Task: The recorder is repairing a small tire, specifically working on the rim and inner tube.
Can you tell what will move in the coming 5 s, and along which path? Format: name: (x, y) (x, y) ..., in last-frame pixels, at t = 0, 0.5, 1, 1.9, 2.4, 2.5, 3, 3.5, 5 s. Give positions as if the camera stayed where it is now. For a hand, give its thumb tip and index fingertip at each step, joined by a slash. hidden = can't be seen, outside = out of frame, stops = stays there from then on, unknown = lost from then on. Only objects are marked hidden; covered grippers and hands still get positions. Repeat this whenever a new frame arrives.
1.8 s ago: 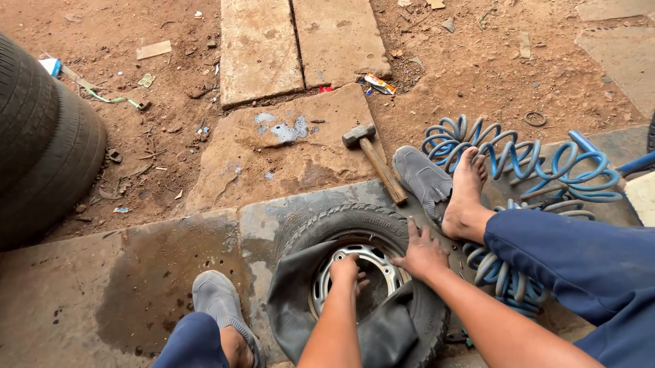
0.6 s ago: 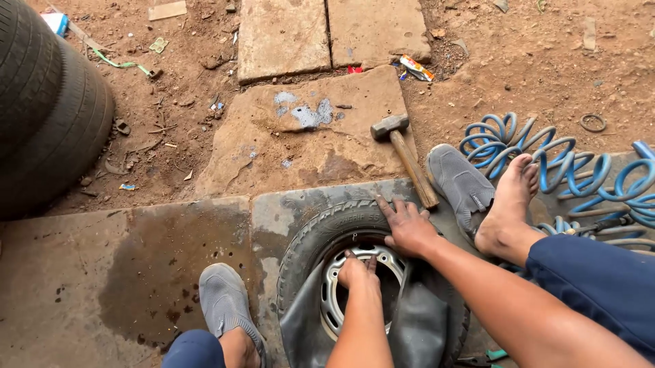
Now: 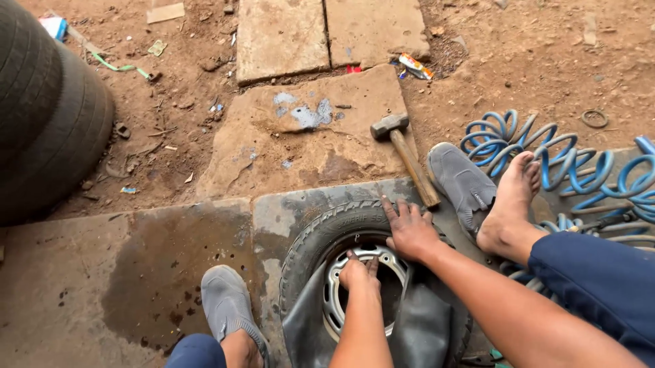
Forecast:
silver metal wheel rim: (366, 291) (363, 299) (364, 304) (364, 298) (361, 302) (362, 297) (367, 303) (367, 303) (392, 284)
left hand: (348, 252)/(358, 256) (350, 253)/(362, 257) (349, 256)/(357, 263) (357, 253)/(358, 261) (348, 256)/(358, 263) (344, 258)/(355, 263) (345, 264)/(347, 260) (342, 259)/(347, 257) (348, 241)/(345, 203)
right hand: (388, 244)/(385, 199) (357, 239)/(333, 210) (359, 241)/(342, 210) (383, 248)/(376, 205) (377, 247)/(365, 207) (370, 242)/(354, 205) (369, 246)/(350, 210) (369, 244)/(352, 207) (380, 275)/(377, 241)

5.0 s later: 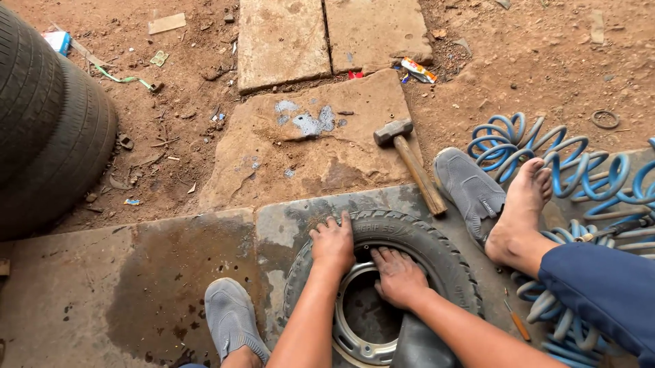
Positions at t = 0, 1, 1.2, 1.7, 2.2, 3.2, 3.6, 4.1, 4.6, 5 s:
black rubber inner tube: (422, 346) (442, 333) (444, 330) (443, 333) (441, 332) (436, 332) (436, 336) (434, 329) (436, 329) (435, 336)
small black tire: (383, 302) (396, 293) stops
left hand: (345, 250)/(341, 211) (354, 233)/(346, 210) (355, 237)/(346, 211) (356, 238)/(349, 211) (357, 234)/(349, 211) (356, 238)/(347, 211) stops
right hand: (379, 284)/(375, 249) (373, 276)/(375, 246) (376, 277)/(375, 244) (368, 276)/(377, 243) (366, 272)/(376, 252) (368, 279)/(367, 250) (362, 274)/(369, 251) (366, 279)/(369, 245) (366, 276)/(370, 245) (375, 260)/(373, 249)

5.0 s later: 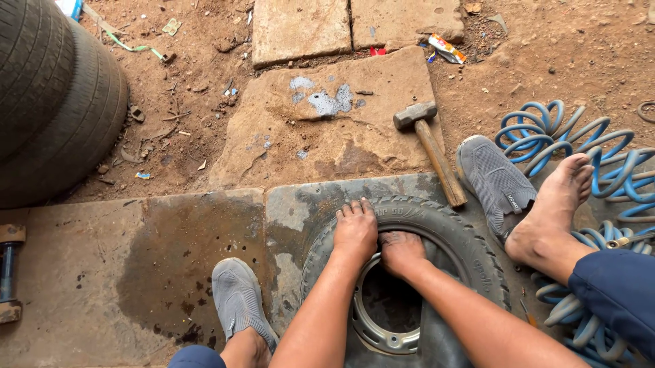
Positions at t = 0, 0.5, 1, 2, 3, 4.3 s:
right hand: (386, 249)/(384, 238) (382, 265)/(383, 236) (381, 266)/(383, 242) (382, 256)/(384, 242) (382, 253)/(384, 238) (374, 269)/(379, 238)

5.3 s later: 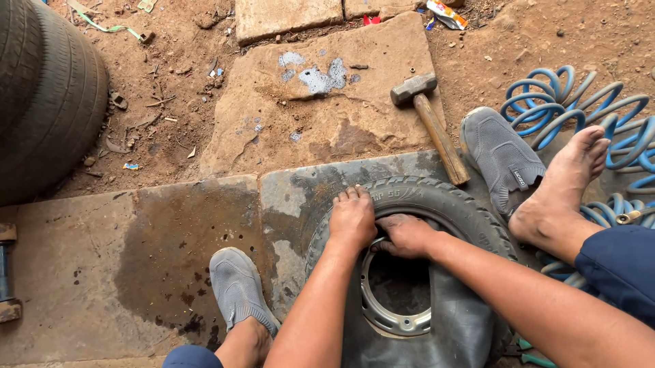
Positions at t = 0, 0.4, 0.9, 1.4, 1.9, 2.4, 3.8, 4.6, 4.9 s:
black rubber inner tube: (458, 317) (458, 318) (460, 316) (458, 319) (454, 327) (460, 300) (497, 261) (408, 286) (411, 290)
small black tire: (411, 274) (412, 274) (413, 274) (412, 276) (408, 281) (410, 277) (419, 280) (428, 276) (425, 281)
left hand: (365, 220)/(356, 187) (365, 208)/(353, 186) (366, 217)/(354, 185) (366, 217)/(354, 185) (365, 215)/(356, 186) (366, 212)/(360, 183) (394, 322)/(393, 310) (415, 337)/(410, 317) (411, 360)/(409, 325)
right hand: (375, 250)/(375, 227) (375, 250)/(377, 225) (374, 255)/(374, 222) (374, 258)/(379, 226) (387, 242)/(383, 232) (377, 331)/(374, 295) (451, 294)/(453, 289) (408, 277)/(407, 265) (396, 278)/(403, 272)

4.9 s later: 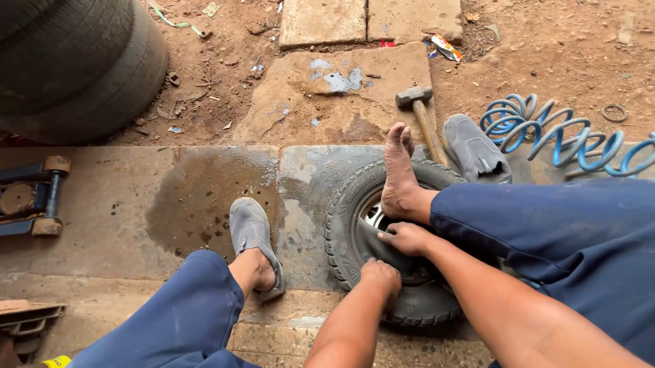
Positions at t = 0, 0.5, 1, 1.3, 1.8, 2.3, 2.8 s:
black rubber inner tube: (394, 254) (394, 256) (407, 262) (417, 278) (431, 278) (435, 281) (456, 252)
small black tire: (407, 243) (412, 245) (413, 248) (419, 251) stops
left hand: (387, 309)/(389, 283) (388, 314)/(392, 292) (397, 295)/(396, 290) (397, 292)/(395, 294) (390, 303)/(392, 294) (391, 300)/(393, 294) (390, 307)/(392, 293)
right hand: (381, 240)/(389, 239) (383, 237)/(380, 228) (365, 233)/(366, 252) (353, 245)/(363, 260) (399, 264)/(389, 249) (373, 252)/(384, 276) (385, 261)/(376, 248)

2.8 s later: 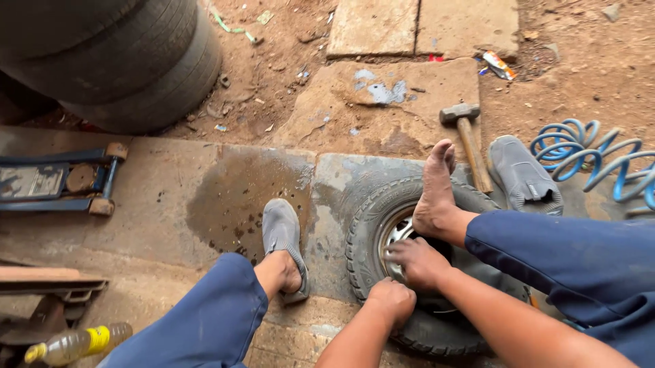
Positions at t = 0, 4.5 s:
black rubber inner tube: (471, 274) (445, 259)
small black tire: (435, 266) (399, 264)
left hand: (396, 322)/(400, 308) (411, 291)/(406, 278)
right hand: (396, 275)/(388, 260) outside

